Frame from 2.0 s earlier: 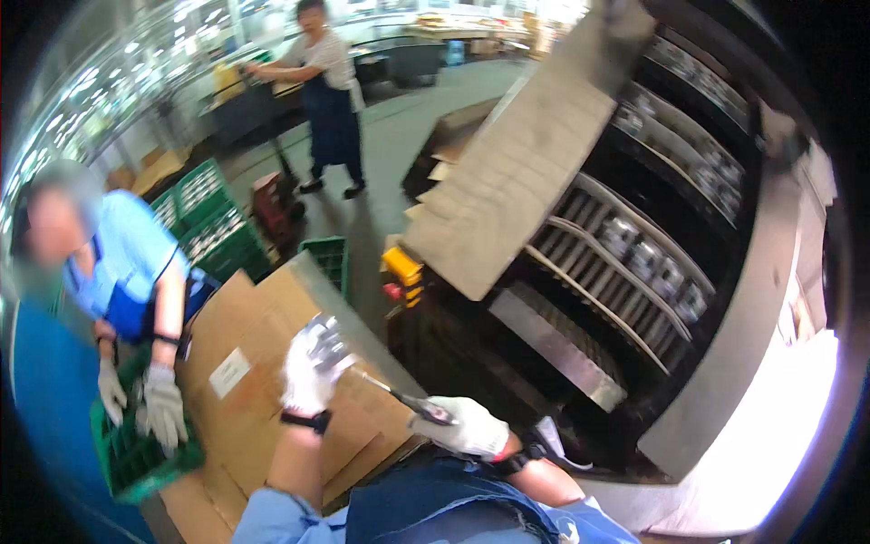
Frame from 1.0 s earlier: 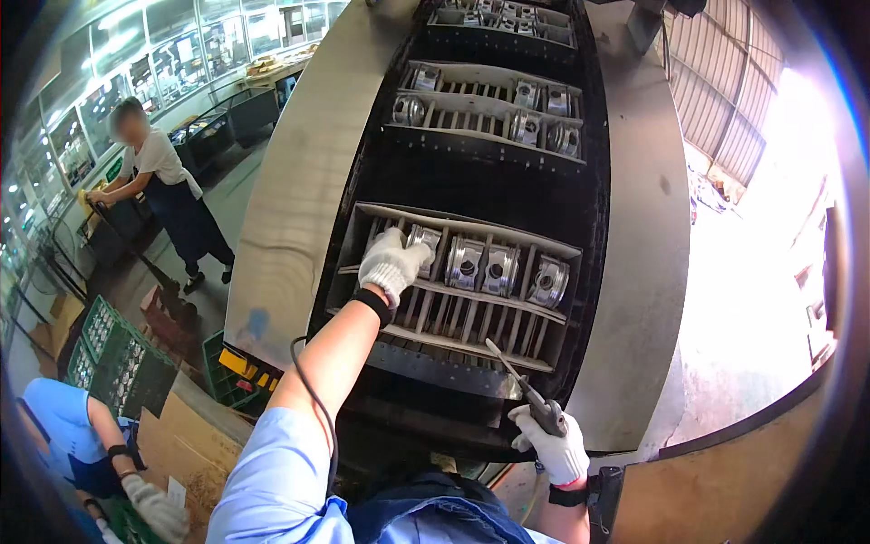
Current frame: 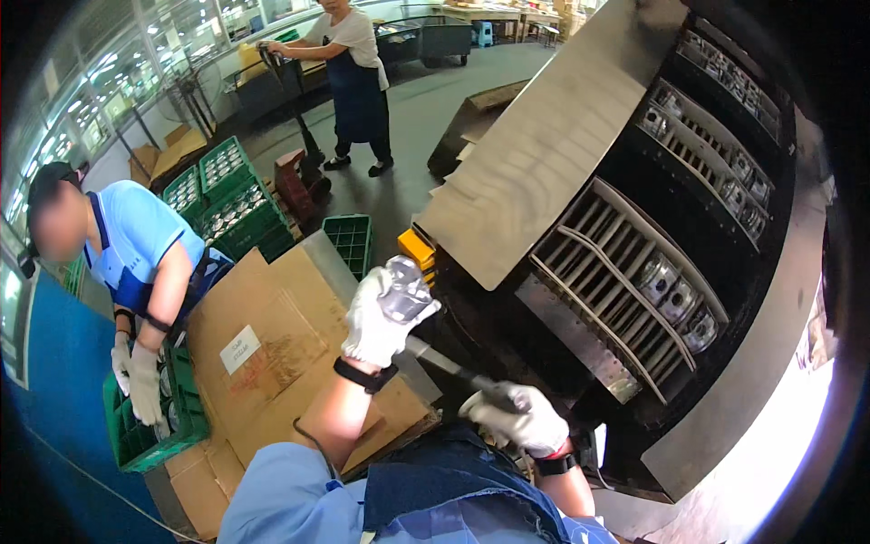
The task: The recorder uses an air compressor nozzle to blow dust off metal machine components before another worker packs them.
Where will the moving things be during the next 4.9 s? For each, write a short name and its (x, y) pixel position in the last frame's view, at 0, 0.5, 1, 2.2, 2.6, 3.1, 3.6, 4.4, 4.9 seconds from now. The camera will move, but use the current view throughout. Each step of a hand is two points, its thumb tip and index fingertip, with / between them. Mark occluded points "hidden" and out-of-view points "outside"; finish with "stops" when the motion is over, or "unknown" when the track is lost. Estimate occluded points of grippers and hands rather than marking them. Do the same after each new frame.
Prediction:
air blow gun: (487, 389) (555, 366) (665, 422) (508, 367) (680, 389) (676, 439) (657, 378) (541, 368) (692, 402)
silver metal piston: (404, 290) (291, 353) (329, 371) hidden hidden hidden hidden hidden hidden
silver metal piston: (658, 279) (658, 279) (658, 279) (380, 297) hidden hidden hidden hidden hidden
silver metal piston: (678, 303) (678, 303) (678, 303) (678, 303) (678, 303) (682, 296) (644, 275) (485, 268) (278, 327)
left hand: (381, 273)/(392, 268) (299, 352)/(268, 325) (636, 300)/(612, 268) (377, 288)/(374, 283) (320, 310)/(294, 294) (676, 320)/(670, 291) (599, 246)/(636, 268) (440, 255)/(488, 266) (269, 303)/(255, 303)
right hand: (474, 413)/(466, 390) (543, 380)/(534, 377) (649, 423)/(646, 421) (487, 382)/(484, 379) (662, 386)/(659, 379) (661, 435)/(659, 432) (637, 383)/(627, 384) (516, 387)/(505, 379) (674, 408)/(671, 402)

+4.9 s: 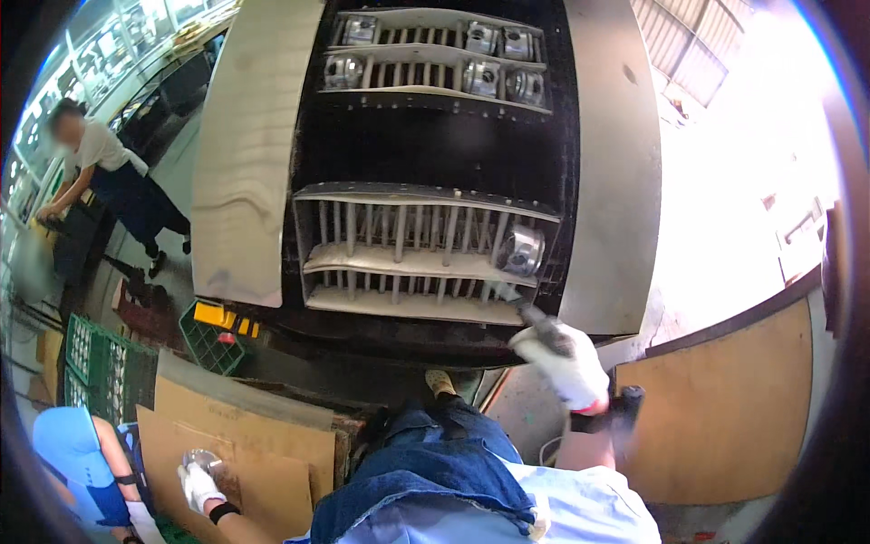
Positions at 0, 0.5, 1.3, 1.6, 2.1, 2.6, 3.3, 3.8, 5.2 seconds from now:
air blow gun: (544, 328) (614, 341) (520, 306) (398, 320) (328, 367) (283, 417) (544, 128) (601, 184) (370, 284)
silver metal piston: (521, 250) (521, 250) (334, 222) (274, 291) (228, 357) (217, 447) hidden hidden hidden
silver metal piston: (343, 72) (343, 72) (343, 72) (343, 72) (343, 72) (343, 72) (343, 72) (341, 77) (253, 259)
left hand: (185, 454)/(180, 457) (514, 306)/(520, 260) (300, 229)/(351, 197) (234, 287)/(286, 248) (203, 361)/(216, 327) (206, 451)/(201, 443) (166, 404)/(154, 388) (355, 101)/(329, 69) (232, 254)/(260, 233)
right hand: (523, 348)/(519, 339) (589, 357)/(587, 356) (492, 333)/(483, 332) (380, 360)/(379, 366) (325, 406)/(331, 407) (280, 447)/(284, 426) (536, 140)/(544, 153) (585, 196)/(585, 205) (363, 316)/(363, 323)

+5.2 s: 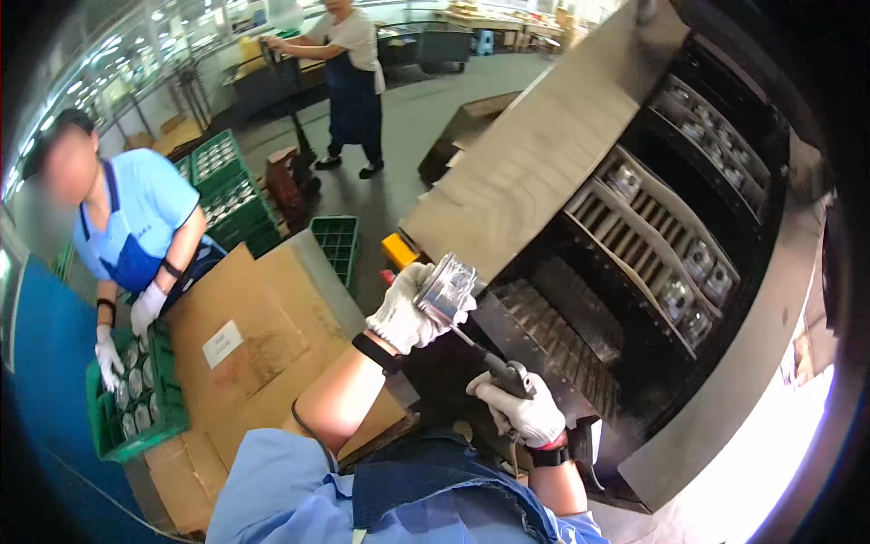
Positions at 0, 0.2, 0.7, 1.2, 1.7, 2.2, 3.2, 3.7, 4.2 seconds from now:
air blow gun: (506, 374) (482, 361) (452, 382) (455, 380) (451, 371) (617, 362) (669, 398) (606, 355) (529, 378)
silver metal piston: (446, 288) (395, 298) (374, 304) (373, 305) (376, 301) (233, 348) hidden hidden hidden
silver metal piston: (676, 296) (676, 296) (676, 296) (676, 296) (676, 296) (676, 296) (666, 281) (521, 247) (248, 325)
left hand: (430, 266)/(461, 271) (386, 267)/(422, 276) (371, 272)/(401, 279) (351, 270)/(384, 274) (357, 271)/(391, 283) (238, 341)/(236, 341) (648, 288)/(653, 268) (513, 261)/(503, 228) (278, 316)/(265, 300)
right hand: (485, 389)/(479, 390) (457, 386)/(453, 394) (432, 391)/(432, 386) (433, 392)/(427, 392) (429, 391)/(424, 395) (601, 378)/(594, 369) (652, 390)/(644, 394) (576, 368)/(568, 371) (519, 391)/(519, 390)

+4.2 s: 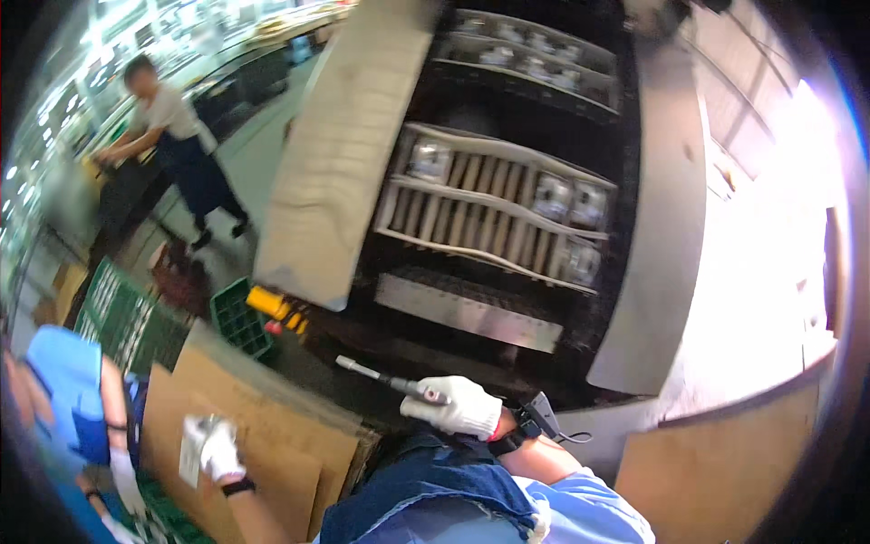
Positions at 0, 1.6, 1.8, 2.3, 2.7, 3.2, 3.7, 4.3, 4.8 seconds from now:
air blow gun: (419, 390) (525, 344) (459, 381) (611, 288) (624, 318) (629, 318) (555, 296) (432, 367) (650, 286)
silver metal piston: (579, 262) (382, 287) (328, 322) (210, 437) (221, 429) stops
silver metal piston: (552, 196) (552, 196) (552, 196) (552, 196) (552, 196) (552, 194) (461, 227) (278, 345) (261, 379)
left hand: (220, 414)/(204, 406) (373, 283)/(371, 262) (309, 317)/(326, 298) (226, 416)/(201, 409) (554, 230)/(545, 194) (550, 191)/(534, 174) (422, 213)/(468, 210) (257, 341)/(267, 327) (319, 279)/(304, 261)
right hand: (413, 408)/(418, 402) (502, 368)/(502, 373) (450, 402)/(441, 398) (583, 296)/(580, 299) (604, 323)/(599, 326) (609, 321)/(602, 325) (532, 311)/(522, 316) (425, 397)/(426, 401) (625, 291)/(620, 295)

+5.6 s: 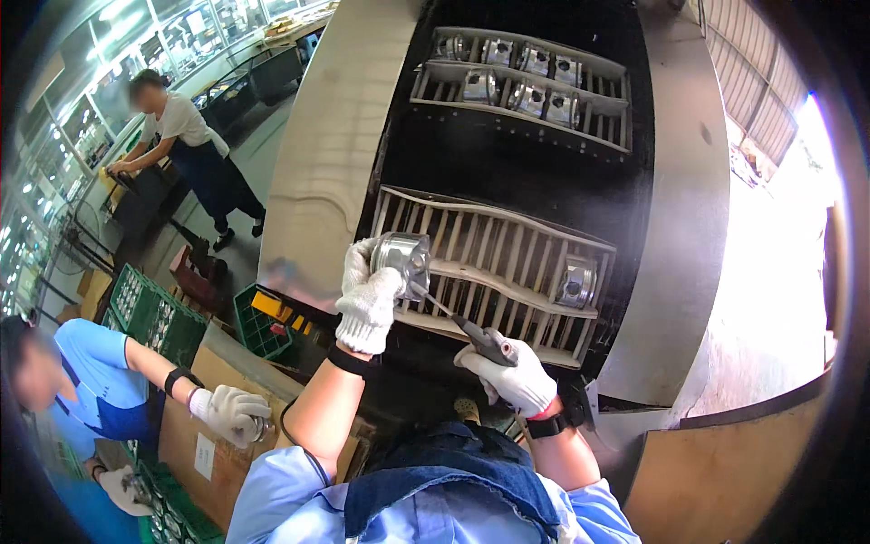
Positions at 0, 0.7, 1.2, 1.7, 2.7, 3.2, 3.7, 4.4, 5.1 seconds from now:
air blow gun: (488, 343) (410, 386) (579, 372) (636, 406) (511, 326) (424, 359) (293, 443) (652, 108) (654, 155)
silver metal piston: (402, 264) (272, 359) (220, 436) (212, 437) hidden hidden hidden hidden hidden
silver metal piston: (576, 282) (576, 282) (576, 282) (578, 279) (409, 255) (273, 348) (224, 453) hidden hidden
left hand: (392, 265)/(387, 242) (260, 357)/(274, 343) (229, 425)/(214, 421) (590, 322)/(576, 277) (376, 239)/(436, 234) (286, 345)/(268, 318) (223, 448)/(220, 444) (241, 268)/(231, 248) (471, 107)/(457, 81)
right hand: (464, 358)/(463, 360) (392, 414)/(392, 409) (544, 382)/(541, 372) (610, 412)/(608, 413) (484, 356)/(475, 361) (414, 395)/(407, 393) (310, 467)/(320, 461) (637, 120)/(640, 138) (638, 160)/(635, 175)

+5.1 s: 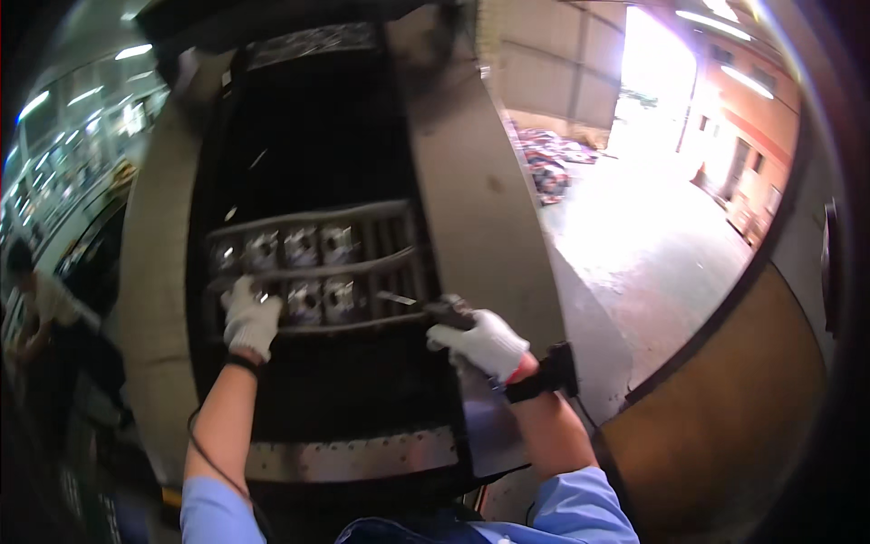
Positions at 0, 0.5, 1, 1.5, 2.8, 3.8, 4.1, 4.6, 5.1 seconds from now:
air blow gun: (450, 311) (395, 426) (327, 477) (315, 512) (350, 421) (449, 391) (355, 413) (286, 474) outside
silver metal piston: (261, 298) (232, 376) (226, 444) (210, 488) outside outside stops
silver metal piston: (304, 302) (304, 302) (304, 302) (304, 302) (304, 302) (277, 317) (241, 368) (172, 459) outside
left hand: (272, 303)/(253, 278) (208, 372)/(245, 356) (201, 433)/(232, 418) (188, 476)/(217, 462) outside (272, 325)/(269, 309) (236, 375)/(225, 360) (179, 469)/(166, 457) outside
right hand: (431, 331)/(436, 340) (374, 449)/(373, 447) (317, 503)/(326, 508) (309, 537)/(313, 540) (334, 452)/(330, 441) (421, 407)/(415, 414) (339, 434)/(340, 438) (279, 499)/(284, 502) outside

